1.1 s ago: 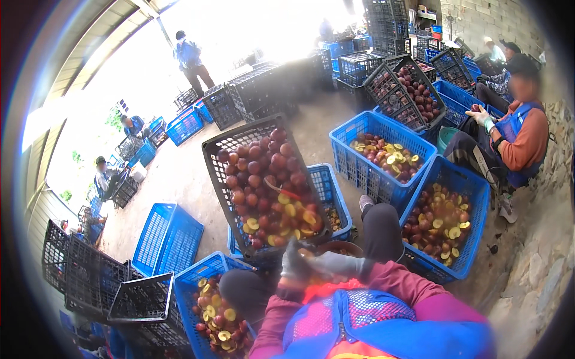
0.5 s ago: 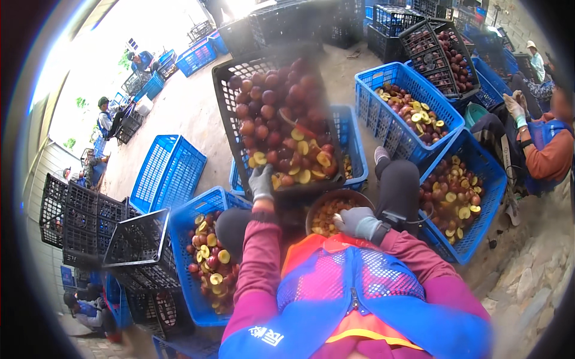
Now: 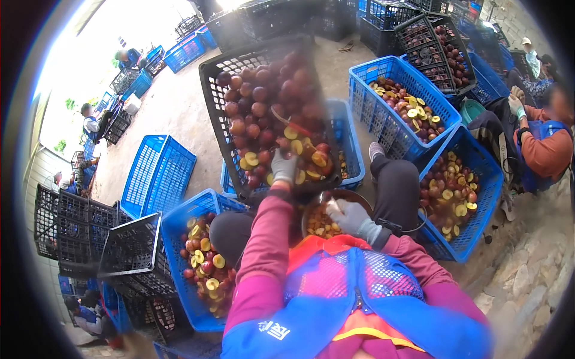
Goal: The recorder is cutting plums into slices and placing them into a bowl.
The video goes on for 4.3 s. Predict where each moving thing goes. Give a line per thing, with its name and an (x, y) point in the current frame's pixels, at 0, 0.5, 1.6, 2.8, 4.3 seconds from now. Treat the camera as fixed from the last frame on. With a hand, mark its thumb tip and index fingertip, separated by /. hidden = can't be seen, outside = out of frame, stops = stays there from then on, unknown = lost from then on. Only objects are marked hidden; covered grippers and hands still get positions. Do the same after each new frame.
small metal pitting knife: (331, 205) (325, 193) (334, 222) (314, 184) (335, 191)
left hand: (299, 152)/(290, 147) (314, 190)/(314, 175) (200, 211)/(187, 213) (296, 177)/(297, 165) (308, 164)/(305, 165)
right hand: (330, 207)/(334, 211) (323, 198)/(331, 198) (333, 228)/(339, 225) (315, 192)/(318, 189) (332, 194)/(332, 202)

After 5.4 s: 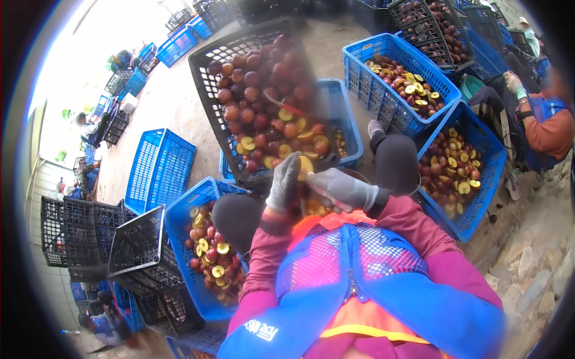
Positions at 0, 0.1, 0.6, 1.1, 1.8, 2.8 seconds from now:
small metal pitting knife: (310, 178) (318, 192) (332, 195) (329, 193) (315, 163) (319, 216)
halved red plum: (304, 166) (307, 169) (206, 194) hidden hidden hidden
halved red plum: hidden hidden hidden hidden (301, 155) (242, 178)
left hand: (296, 159)/(307, 162) (309, 173)/(309, 157) (196, 189)/(210, 191) (307, 142)/(305, 133) (304, 158)/(301, 141) (226, 166)/(241, 162)
right hand: (309, 175)/(316, 197) (311, 181)/(315, 210) (327, 202)/(336, 200) (326, 195)/(335, 195) (314, 169)/(322, 170) (319, 229)/(326, 216)

